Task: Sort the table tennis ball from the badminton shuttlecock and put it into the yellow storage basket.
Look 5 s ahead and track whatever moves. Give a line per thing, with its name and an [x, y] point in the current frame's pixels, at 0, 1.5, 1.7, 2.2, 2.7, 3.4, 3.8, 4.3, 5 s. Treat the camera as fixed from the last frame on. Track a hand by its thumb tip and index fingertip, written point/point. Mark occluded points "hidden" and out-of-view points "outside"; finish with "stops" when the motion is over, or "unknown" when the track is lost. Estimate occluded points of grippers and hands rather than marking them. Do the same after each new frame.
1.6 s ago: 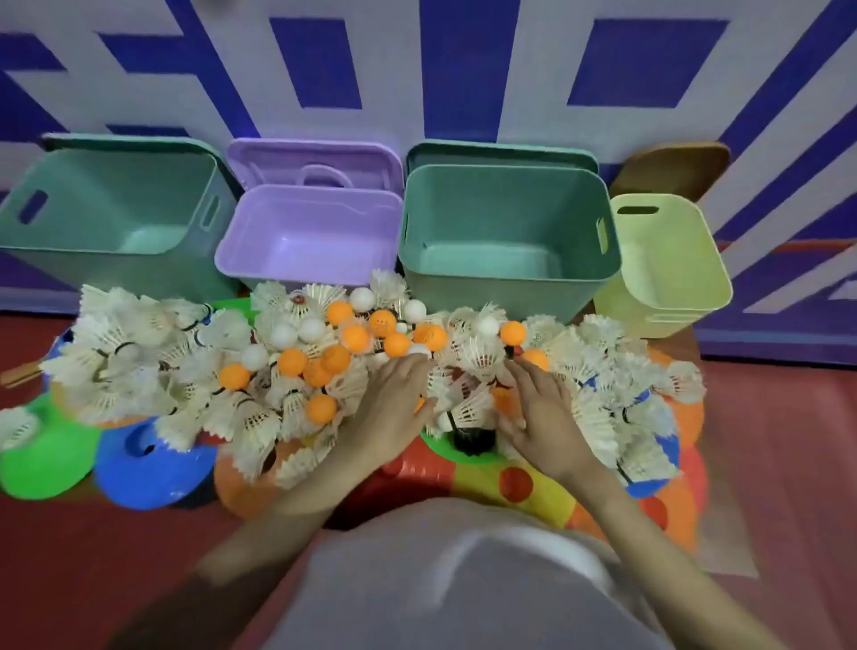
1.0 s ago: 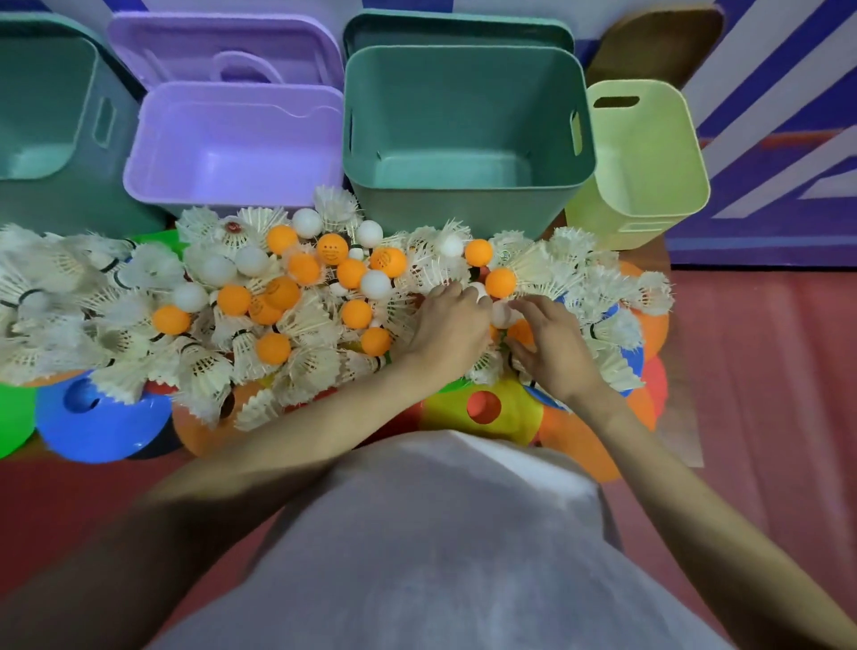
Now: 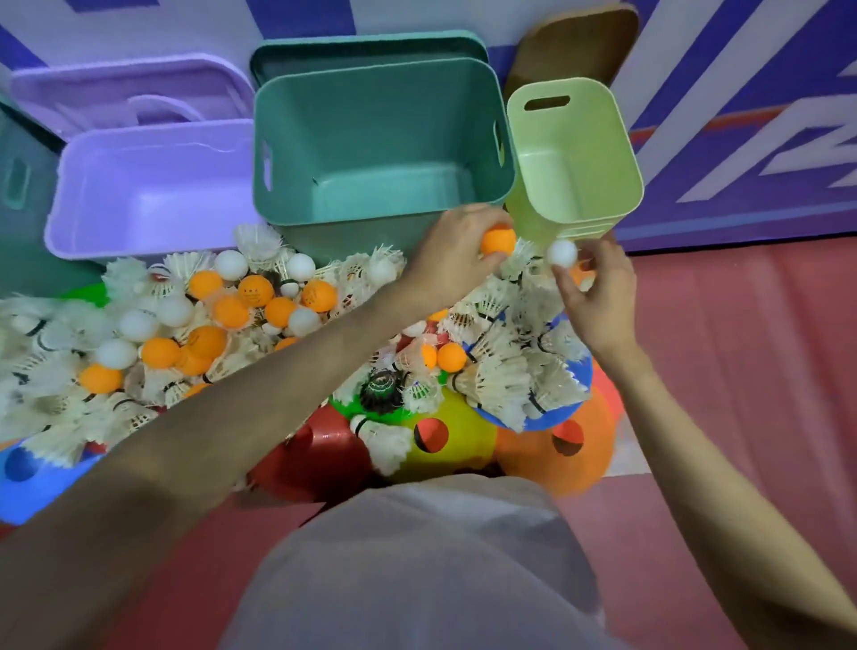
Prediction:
orange table tennis ball: [438, 314] [438, 314] [433, 308] [442, 306] [525, 235] hidden hidden hidden hidden
orange table tennis ball: [453, 357] [447, 361] [443, 362] [473, 328] [608, 253] hidden hidden hidden hidden
white table tennis ball: [414, 326] [414, 326] [414, 326] [414, 326] [414, 326] [414, 326] [414, 326] [410, 324] [429, 293]
orange table tennis ball: [427, 355] [427, 355] [427, 355] [427, 355] [427, 355] [427, 355] [427, 355] [424, 354] [489, 306]
left hand: [501, 255]/[505, 230] [413, 344]/[410, 329] [420, 328]/[425, 308] [434, 316]/[433, 297] [533, 252]/[532, 216] [534, 215]/[543, 190] [396, 308]/[400, 296] [401, 331]/[407, 307] [427, 306]/[431, 278]
right hand: [556, 265]/[570, 255] [454, 367]/[455, 348] [453, 362]/[454, 345] [471, 336]/[491, 319] [601, 263]/[614, 248] [567, 245]/[569, 227] [451, 351]/[448, 341] [427, 360]/[439, 359] [488, 320]/[500, 302]

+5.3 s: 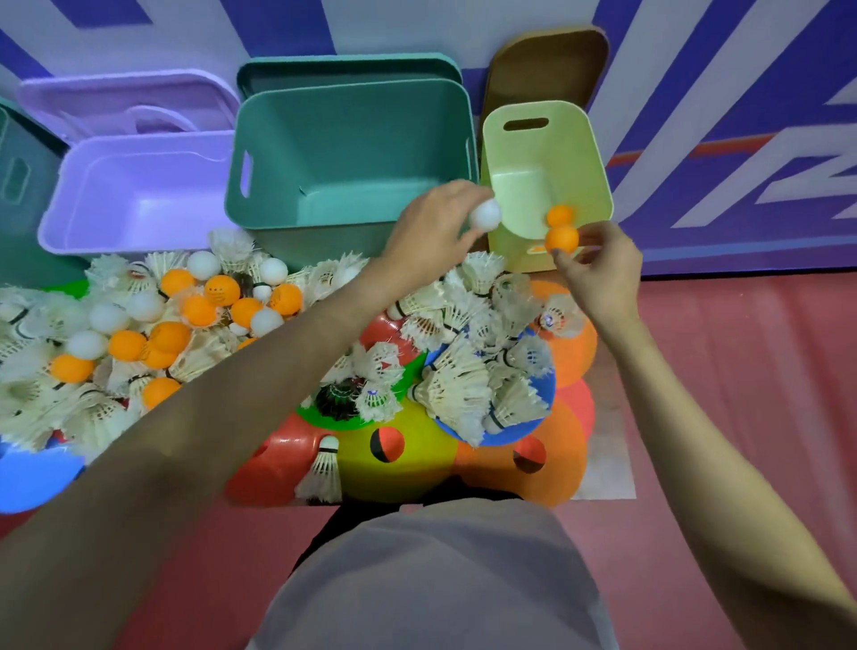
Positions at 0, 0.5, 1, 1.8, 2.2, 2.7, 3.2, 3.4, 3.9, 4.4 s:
white table tennis ball: hidden hidden hidden [356, 281] [422, 254] [513, 215] [529, 209] stops
orange table tennis ball: [376, 284] [376, 284] [376, 284] [385, 275] [445, 267] [575, 224] [548, 224] stops
left hand: [479, 228]/[487, 197] [519, 198]/[524, 172] [355, 264]/[360, 251] [339, 278]/[344, 260] [337, 285]/[353, 280] [506, 205]/[513, 190] [496, 217]/[506, 205] [434, 234]/[448, 217] [248, 315]/[245, 293] [268, 343]/[259, 313]
right hand: [556, 248]/[575, 239] [557, 224]/[568, 217] [449, 296]/[446, 277] [383, 279]/[387, 260] [437, 281]/[443, 253] [566, 229]/[584, 204] [541, 248]/[553, 222] [490, 277]/[494, 246] [327, 330]/[318, 290] [296, 310]/[276, 279]

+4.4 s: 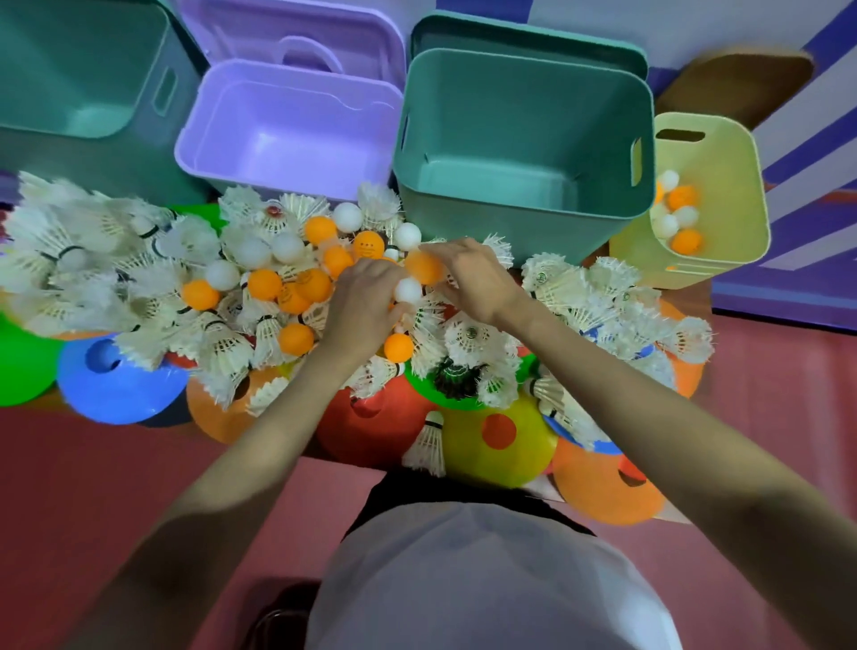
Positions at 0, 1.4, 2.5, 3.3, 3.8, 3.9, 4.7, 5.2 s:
orange table tennis ball: [368, 245] [368, 245] [369, 249] [403, 241] [651, 247] [688, 225] hidden hidden
orange table tennis ball: [386, 275] [386, 275] [386, 275] [459, 259] [723, 250] [743, 241] hidden hidden
left hand: [409, 310]/[405, 278] [694, 226]/[715, 187] [371, 268]/[370, 232] [412, 253]/[401, 223] [649, 264]/[667, 232] [688, 238]/[708, 207] [516, 271]/[521, 250] [392, 329]/[389, 296]
right hand: [441, 282]/[425, 247] [736, 242]/[754, 216] [411, 288]/[410, 256] [456, 270]/[466, 248] [720, 259]/[737, 247] [740, 247]/[756, 234] [574, 293]/[575, 272] [435, 331]/[430, 308]

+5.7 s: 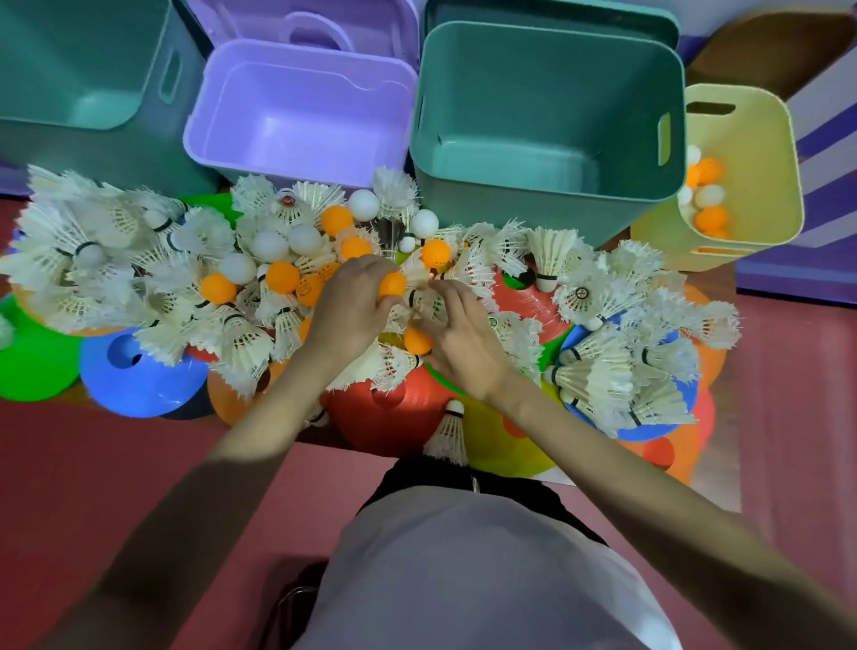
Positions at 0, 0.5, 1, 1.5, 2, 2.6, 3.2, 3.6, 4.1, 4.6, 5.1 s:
orange table tennis ball: [391, 284] [459, 277] [720, 207] hidden hidden hidden hidden hidden hidden hidden hidden
orange table tennis ball: [419, 339] [539, 287] [774, 217] hidden hidden hidden hidden hidden hidden hidden hidden
orange table tennis ball: [356, 249] [356, 249] [356, 249] [356, 249] [356, 249] [364, 243] [371, 236] [498, 245] [742, 197] hidden hidden
orange table tennis ball: [435, 253] [435, 253] [435, 253] [435, 253] [435, 253] [434, 252] [444, 241] [579, 245] [785, 216] hidden hidden
left hand: [397, 299]/[393, 268] [468, 293]/[460, 259] [718, 230]/[727, 187] [690, 200]/[709, 169] [430, 274]/[431, 249] [363, 247]/[362, 233] [355, 238]/[372, 214] [500, 255]/[510, 230] [725, 215]/[744, 194] [668, 222]/[675, 207] [379, 238]/[382, 222]
right hand: [431, 359]/[424, 323] [539, 303]/[553, 277] [769, 227]/[788, 212] [730, 241]/[738, 219] [515, 296]/[516, 268] [440, 248]/[441, 231] [439, 246]/[447, 234] [576, 254]/[591, 240] [780, 223]/[804, 200] [689, 262]/[699, 236] [480, 270]/[478, 237]

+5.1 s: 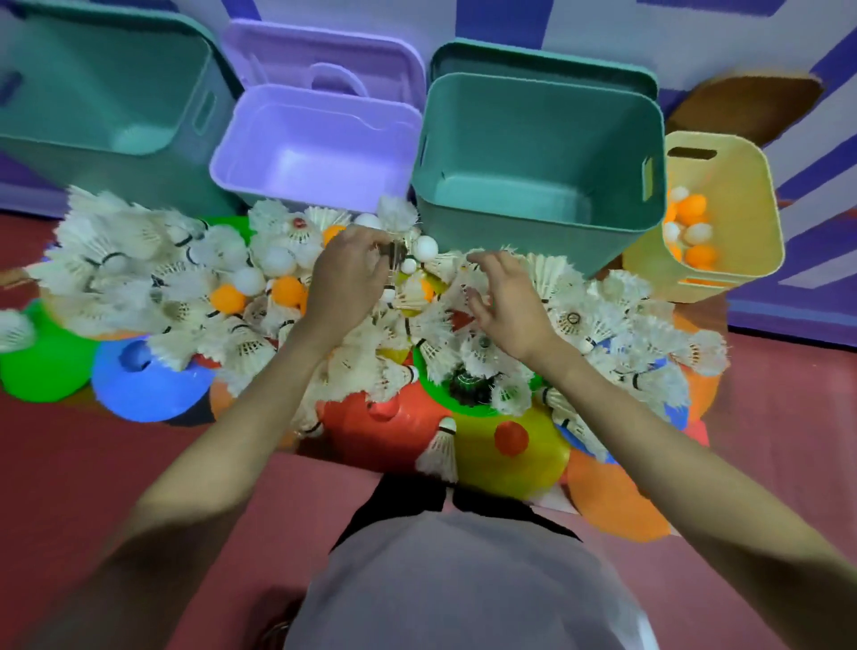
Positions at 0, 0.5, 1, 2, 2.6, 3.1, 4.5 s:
orange table tennis ball: [332, 235] [347, 235] [342, 235] [707, 238] hidden hidden hidden
white table tennis ball: [367, 222] [366, 228] [367, 228] [772, 259] hidden hidden hidden
white table tennis ball: [279, 261] [279, 261] [279, 261] [279, 261] [279, 261] [279, 261] [380, 257]
orange table tennis ball: [337, 290] [337, 290] [337, 290] [337, 290] [337, 290] [337, 290] [475, 272]
left hand: [382, 257]/[385, 242] [340, 236]/[338, 221] [335, 233]/[337, 216] [718, 248]/[719, 221] [580, 290]/[584, 265] [355, 305]/[353, 281] [387, 268]/[377, 244]
right hand: [474, 290]/[474, 259] [388, 240]/[374, 216] [390, 239]/[371, 223] [772, 265]/[782, 245] [643, 303]/[643, 284] [462, 308]/[456, 281] [470, 286]/[476, 257]

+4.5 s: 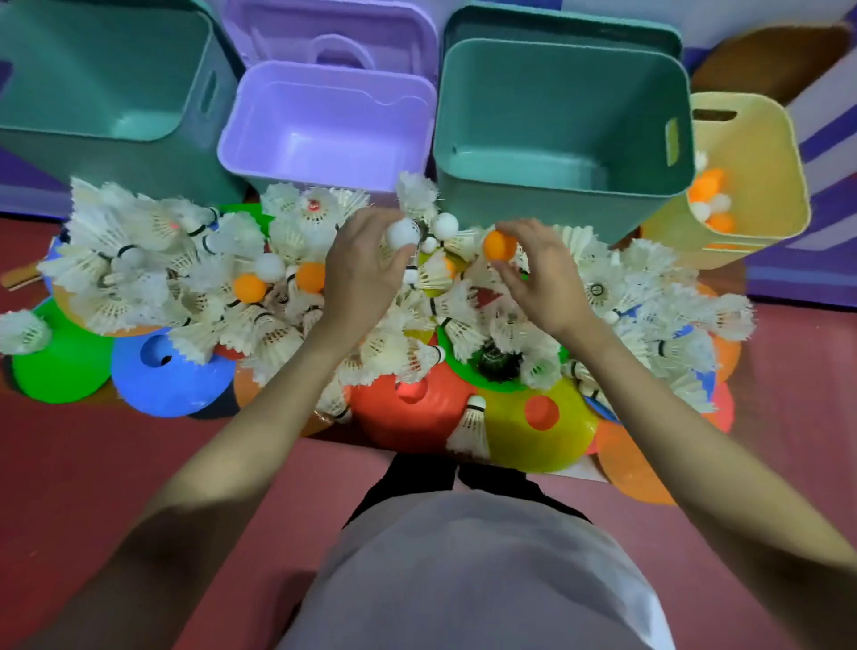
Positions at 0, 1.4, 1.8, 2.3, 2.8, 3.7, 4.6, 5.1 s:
orange table tennis ball: [311, 277] [311, 277] [311, 277] [309, 277] [409, 252] hidden hidden hidden
orange table tennis ball: [336, 289] [336, 289] [336, 289] [336, 288] [509, 246] hidden hidden hidden
white table tennis ball: [445, 227] [445, 227] [445, 227] [445, 227] [445, 227] [445, 227] [437, 225] [470, 231]
left hand: [411, 246]/[399, 221] [437, 256]/[436, 235] [299, 294]/[293, 270] [312, 290]/[303, 260] [416, 269]/[405, 237] [697, 189]/[705, 164] [392, 248]/[394, 233] [429, 245]/[437, 240]
right hand: [495, 260]/[499, 230] [526, 270]/[522, 243] [374, 311]/[371, 278] [339, 295]/[338, 269] [508, 261]/[515, 233] [738, 229]/[748, 202] [455, 235]/[439, 220] [480, 235]/[474, 221]

